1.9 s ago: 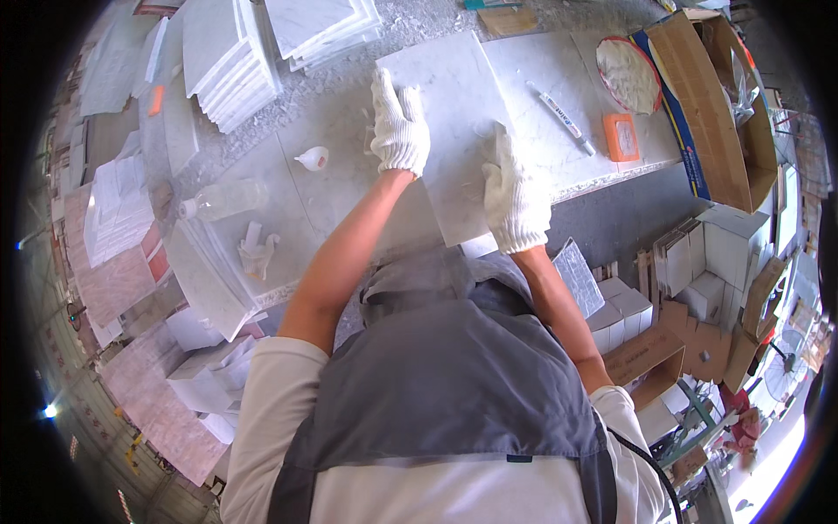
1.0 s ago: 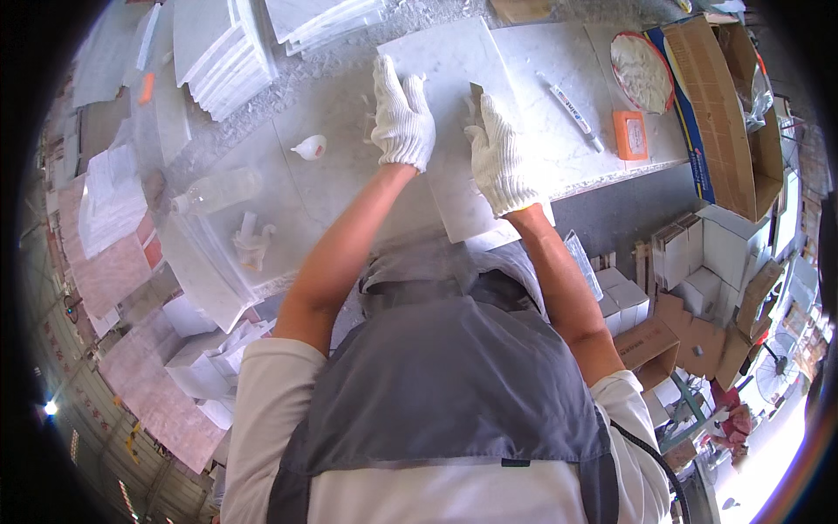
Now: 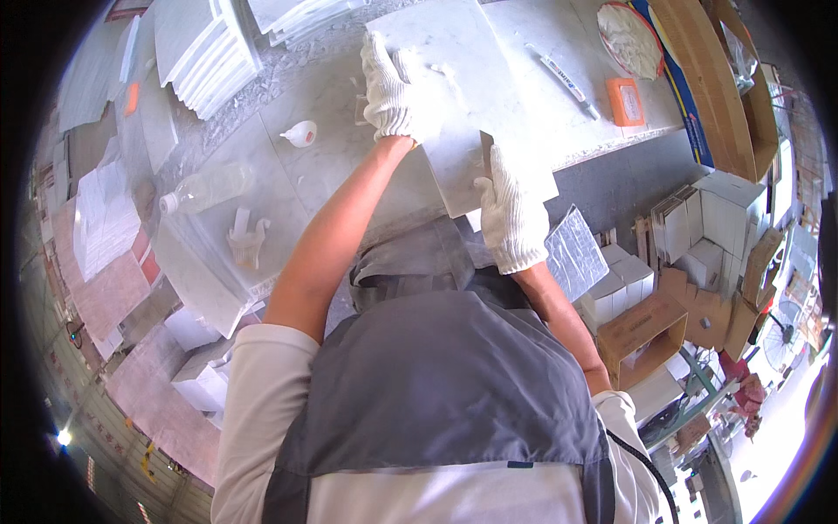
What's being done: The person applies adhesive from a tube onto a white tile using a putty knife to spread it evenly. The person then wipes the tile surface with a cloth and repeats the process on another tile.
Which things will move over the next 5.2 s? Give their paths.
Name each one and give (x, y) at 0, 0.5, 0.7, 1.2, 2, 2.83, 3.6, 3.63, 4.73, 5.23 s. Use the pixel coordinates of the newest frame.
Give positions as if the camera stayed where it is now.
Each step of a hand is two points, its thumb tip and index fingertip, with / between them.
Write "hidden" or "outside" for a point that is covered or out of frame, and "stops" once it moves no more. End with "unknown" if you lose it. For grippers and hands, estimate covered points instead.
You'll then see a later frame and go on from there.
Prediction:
flat metal scraper blade: (487, 145) (479, 138) (493, 149) (479, 147) (573, 216) (611, 158) (642, 72) (641, 71) (592, 93) (512, 124)
left hand: (426, 58)/(379, 33) (409, 51)/(375, 34) (411, 51)/(377, 34) (415, 50)/(375, 34) (425, 50)/(408, 10) (499, 152)/(507, 111) (432, 86)/(417, 60) (431, 87)/(416, 60) (436, 82)/(421, 60) (436, 82)/(423, 57)
right hand: (483, 187)/(498, 152) (482, 179)/(494, 143) (485, 181)/(500, 145) (483, 187)/(488, 153) (563, 236)/(576, 208) (604, 178)/(591, 167) (648, 87)/(650, 82) (648, 86)/(649, 82) (613, 115)/(605, 102) (538, 148)/(535, 127)

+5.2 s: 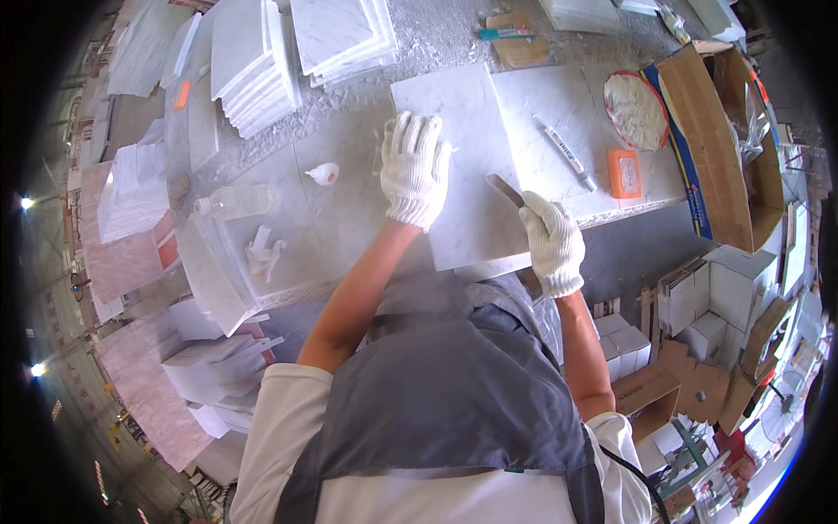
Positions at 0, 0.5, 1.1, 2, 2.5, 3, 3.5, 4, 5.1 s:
flat metal scraper blade: (507, 191) (562, 224) (518, 202) (500, 196) (499, 201) (499, 205) (501, 214) (512, 214) (510, 215)
small white glue bottle with nozzle: (325, 173) (325, 173) (322, 172) (328, 171) (370, 163) (405, 172) (439, 179) (448, 184) hidden
left hand: (445, 146)/(435, 122) (385, 215)/(364, 205) (335, 170)/(324, 167) (335, 175)/(320, 169) (381, 170)/(365, 151) (414, 182)/(397, 154) (434, 191)/(435, 163) (440, 192)/(447, 169) unknown
right hand: (528, 215)/(528, 196) (558, 246)/(550, 242) (527, 221)/(530, 192) (509, 223)/(505, 196) (517, 236)/(505, 200) (516, 237)/(505, 206) (505, 245)/(508, 215) (517, 246)/(519, 214) (513, 242)/(518, 214)

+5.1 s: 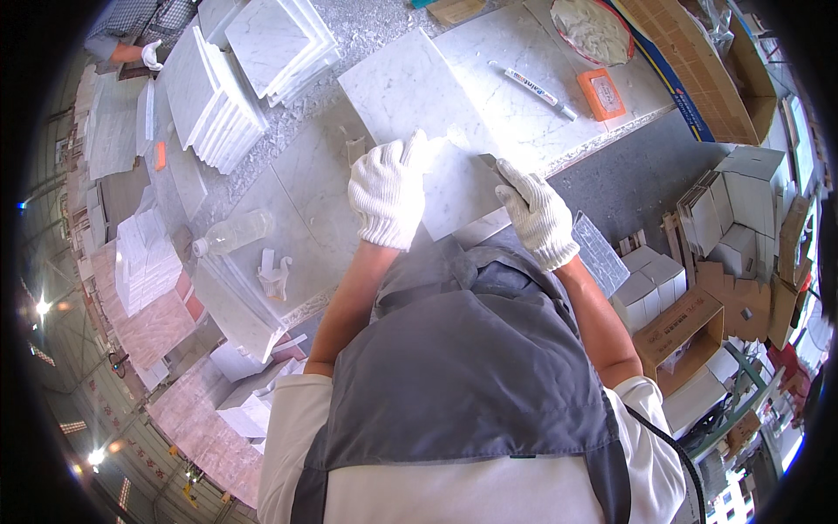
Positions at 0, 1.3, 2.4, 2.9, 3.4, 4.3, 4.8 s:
flat metal scraper blade: (492, 166) (517, 174) (456, 176) (463, 175) (456, 182) (522, 166) (556, 156)
right hand: (503, 192)/(500, 163) (516, 195)/(508, 167) (470, 202)/(460, 197) (478, 197)/(472, 193) (477, 200)/(474, 196) (532, 187)/(527, 182) (559, 178)/(553, 174)

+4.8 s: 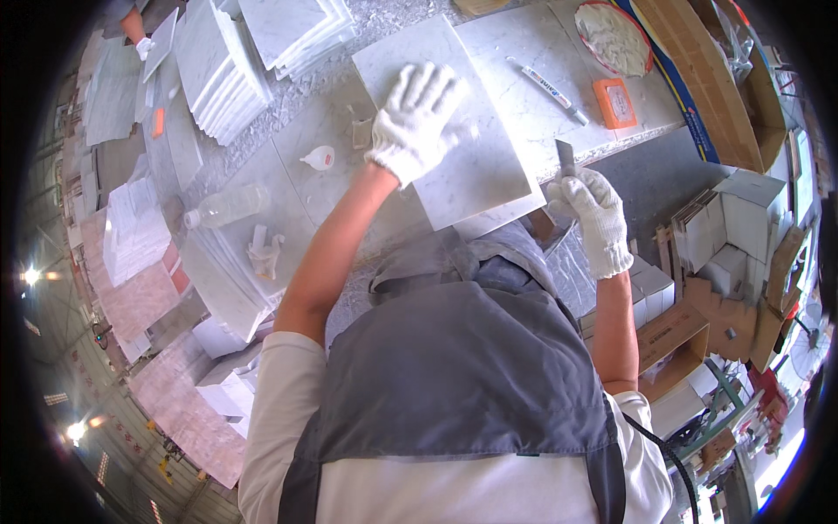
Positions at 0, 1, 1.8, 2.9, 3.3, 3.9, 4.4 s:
flat metal scraper blade: (566, 159) (523, 142) (486, 131) (532, 129) (521, 148) (463, 182) (461, 104)
left hand: (468, 130)/(460, 81) (405, 63)/(390, 51) (433, 101)/(413, 77) (444, 107)/(432, 80) (450, 204)/(453, 199) (464, 195)/(459, 208) (443, 185)/(426, 197)
right hand: (567, 180)/(561, 175) (531, 175)/(540, 143) (484, 163)/(492, 122) (536, 164)/(540, 135) (526, 168)/(521, 143) (503, 197)/(485, 180) (497, 121)/(479, 102)

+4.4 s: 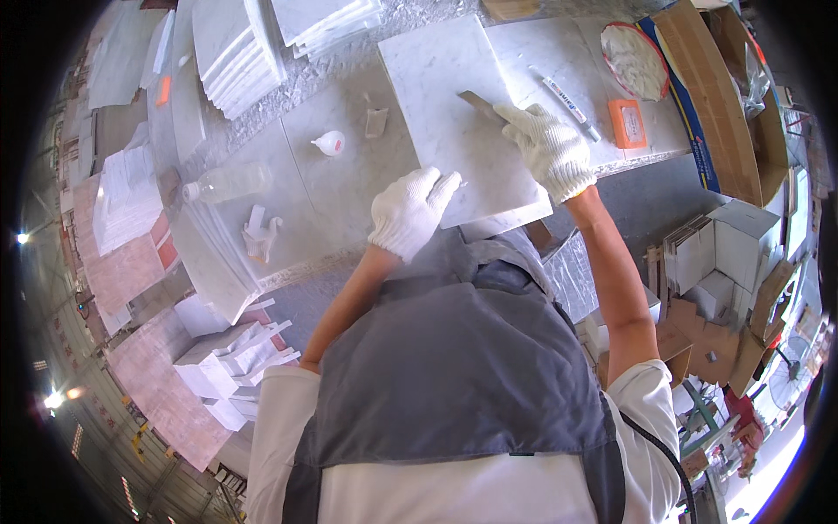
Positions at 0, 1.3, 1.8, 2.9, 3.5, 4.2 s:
flat metal scraper blade: (482, 106) (477, 103) (477, 103) (473, 99) (477, 125) (553, 196)
left hand: (454, 184)/(435, 194) (456, 177)/(435, 190) (457, 176)/(435, 190) (454, 176)/(438, 188) (411, 156)/(418, 166) (484, 130)/(485, 88)
right hand: (515, 127)/(500, 106) (506, 116)/(488, 93) (506, 127)/(483, 102) (503, 125)/(473, 104) (512, 154)/(483, 132) (554, 219)/(549, 196)

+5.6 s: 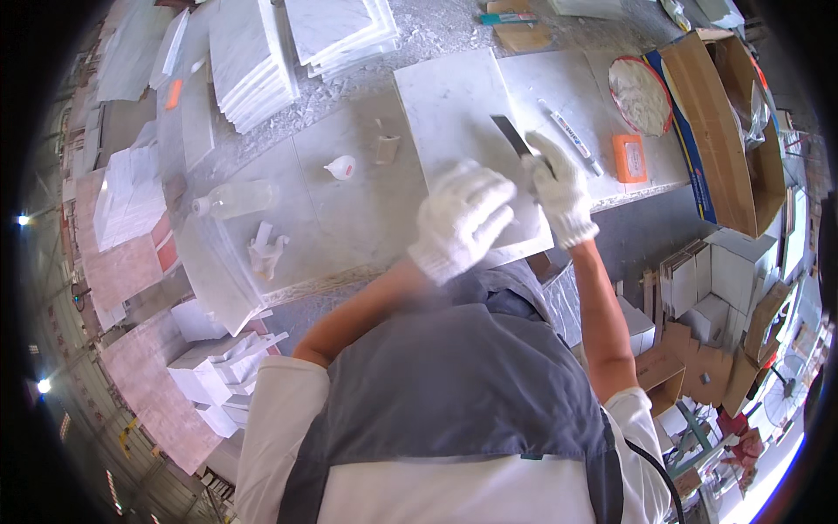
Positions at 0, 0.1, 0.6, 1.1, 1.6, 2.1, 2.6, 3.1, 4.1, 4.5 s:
flat metal scraper blade: (511, 136) (489, 101) (445, 71) (436, 74) (445, 206) (492, 149) (495, 138) (483, 139) (478, 133) (481, 125)
left hand: (510, 225)/(516, 203) (486, 199)/(482, 166) (478, 199)/(474, 163) (468, 192)/(462, 159) (410, 199)/(382, 175) (426, 200)/(409, 172) (437, 200)/(420, 171) (438, 197)/(419, 167) unknown
right hand: (533, 159)/(532, 142) (505, 121)/(506, 100) (465, 82)/(453, 64) (461, 86)/(445, 66) (481, 197)/(449, 186) (523, 164)/(501, 138) (515, 152)/(496, 129) (515, 147)/(494, 127) (509, 153)/(488, 132) (508, 143)/(483, 124)

